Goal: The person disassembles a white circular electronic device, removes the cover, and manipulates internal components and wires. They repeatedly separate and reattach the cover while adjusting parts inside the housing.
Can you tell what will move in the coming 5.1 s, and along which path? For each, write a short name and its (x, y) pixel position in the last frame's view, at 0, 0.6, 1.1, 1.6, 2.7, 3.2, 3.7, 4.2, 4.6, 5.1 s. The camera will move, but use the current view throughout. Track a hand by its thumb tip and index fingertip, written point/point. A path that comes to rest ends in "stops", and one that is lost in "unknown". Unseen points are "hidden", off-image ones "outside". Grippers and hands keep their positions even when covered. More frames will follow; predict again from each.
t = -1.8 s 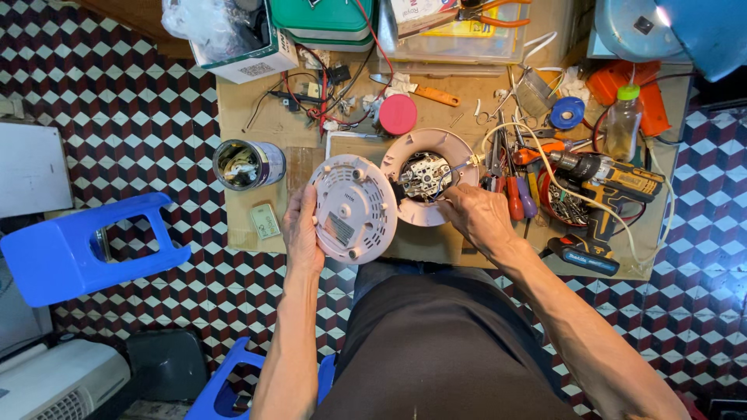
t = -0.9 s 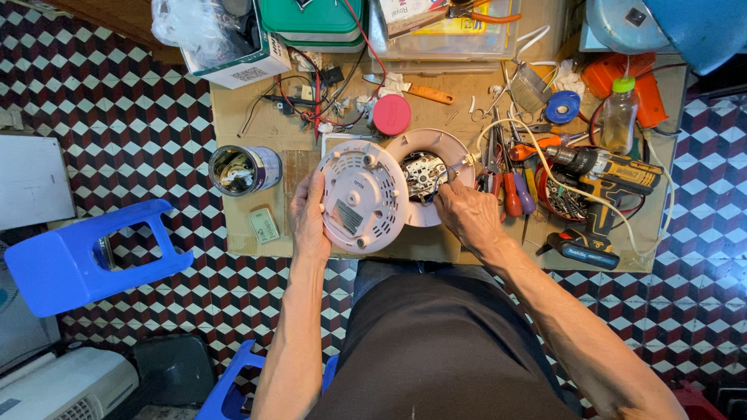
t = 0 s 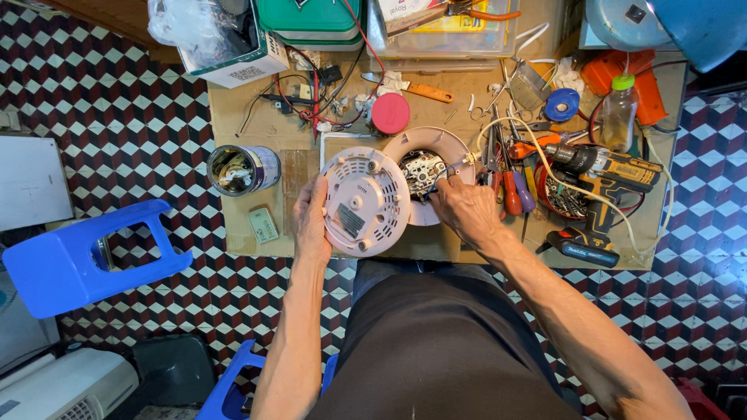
round white vented cover: (364, 202) (379, 200) (382, 196) (421, 191) (429, 168) (437, 163) stops
round white device housing with cord: (430, 174) (438, 168) (438, 164) (432, 133) (432, 133) hidden hidden hidden hidden hidden
left hand: (318, 183)/(323, 179) (334, 177)/(339, 171) (336, 170)/(340, 164) (392, 157)/(387, 152) (412, 129)/(407, 116) (415, 150)/(389, 117) (406, 166)/(387, 139) (396, 160)/(388, 154) (401, 154)/(393, 148) (406, 150)/(400, 141)
right hand: (432, 198)/(447, 194) (439, 199)/(447, 194) (444, 196)/(451, 189) (462, 220)/(456, 216) (459, 203)/(459, 207) (486, 189)/(486, 186) (475, 170)/(482, 165) (478, 169)/(481, 169) stops

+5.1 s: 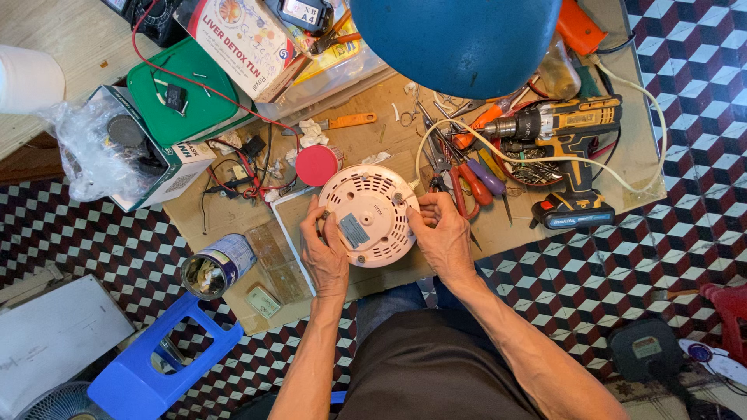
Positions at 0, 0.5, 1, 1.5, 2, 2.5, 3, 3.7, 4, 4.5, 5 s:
left hand: (331, 218)/(323, 210) (334, 221)/(311, 198) (348, 224)/(313, 196) (354, 227)/(327, 210) (350, 234)/(341, 226) (356, 234)/(342, 221) (355, 234)/(344, 225) (348, 237)/(338, 223) (345, 243)/(341, 227) (346, 238)/(336, 226) (350, 245)/(332, 226)
right hand: (410, 209)/(420, 202) (407, 213)/(412, 199) (409, 213)/(413, 203) (400, 217)/(403, 208) (380, 216)/(388, 205) (383, 213)/(394, 207) (375, 216)/(386, 205) (380, 215)/(392, 203) stops

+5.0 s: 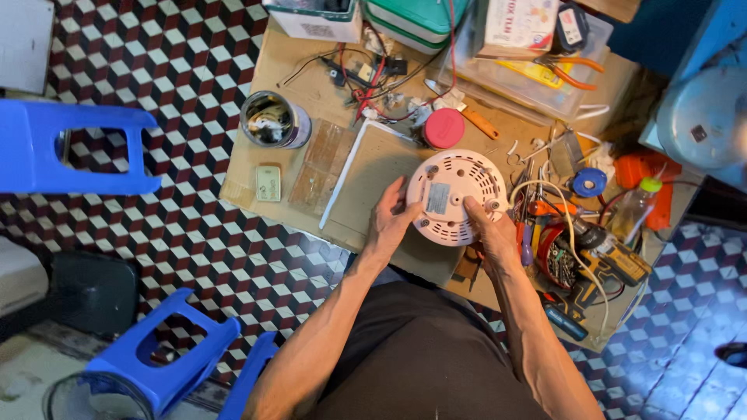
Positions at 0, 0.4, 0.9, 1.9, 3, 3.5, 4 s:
round white vented cover: (456, 197) (468, 190) (461, 193) (461, 199) (524, 194) (534, 200) (538, 187)
left hand: (420, 204)/(403, 177) (425, 207)/(402, 177) (415, 209)/(403, 182) (415, 207)/(412, 185) (423, 198)/(408, 177) (418, 187)/(400, 169) (418, 184)/(402, 167)
right hand: (469, 203)/(471, 201) (476, 196)/(475, 197) (492, 215)/(506, 206) (497, 210)/(505, 201) (562, 222)/(571, 217) (569, 229)/(577, 226) (578, 215)/(585, 210)

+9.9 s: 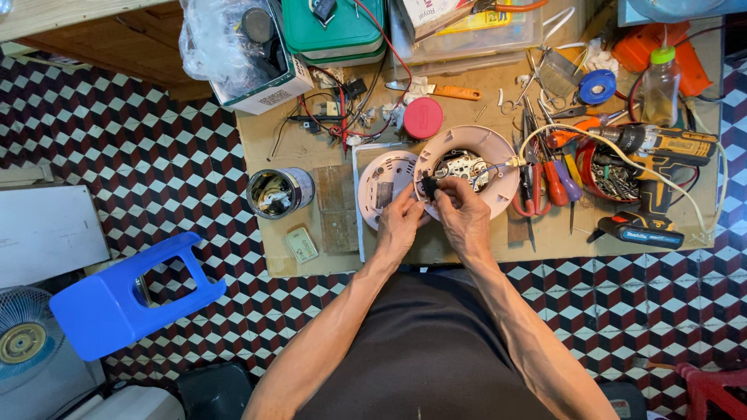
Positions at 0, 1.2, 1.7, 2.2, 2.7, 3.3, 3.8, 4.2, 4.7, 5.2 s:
left hand: (421, 203)/(419, 179) (419, 204)/(418, 178) (420, 204)/(418, 178) (418, 201)/(419, 182) (416, 201)/(417, 180) (420, 202)/(417, 185) (423, 183)/(423, 185) stops
right hand: (436, 193)/(438, 184) (435, 194)/(436, 189) (434, 195)/(437, 188) (434, 196)/(438, 185) (435, 198)/(434, 191) (434, 195)/(436, 185) (438, 195)/(437, 182) (449, 191)/(448, 178) (448, 205)/(447, 195) (438, 202)/(437, 198)

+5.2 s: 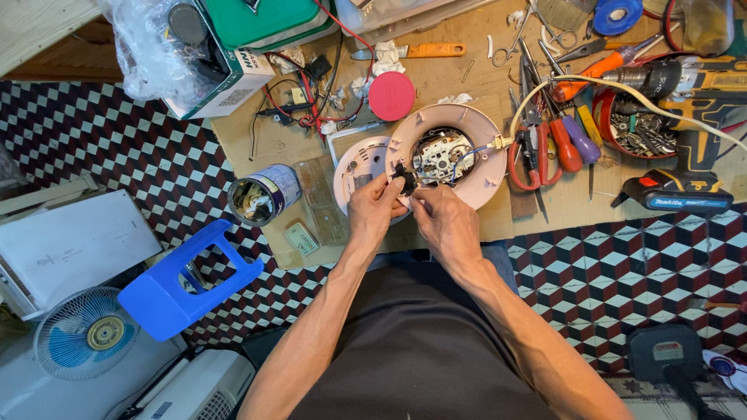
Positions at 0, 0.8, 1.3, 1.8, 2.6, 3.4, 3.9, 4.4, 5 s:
round white device housing with cord: (446, 159) (446, 160) (448, 160) (446, 166) (415, 193) (431, 187) (425, 180) (418, 176) (416, 172)
left hand: (400, 180)/(402, 174) (400, 181)/(402, 172) (401, 183)/(409, 183) (401, 191)/(410, 184) (377, 219)/(381, 210) (418, 216)/(403, 195) (408, 210)/(414, 193) (400, 213)/(407, 193) (400, 210)/(404, 194)
right hand: (414, 204)/(415, 198) (409, 196)/(418, 197) (420, 192)/(420, 189) (509, 239)/(502, 233) (484, 240)/(483, 229) (403, 200)/(418, 182) (418, 177)/(430, 180) (425, 174)/(433, 183) (420, 168)/(423, 174)

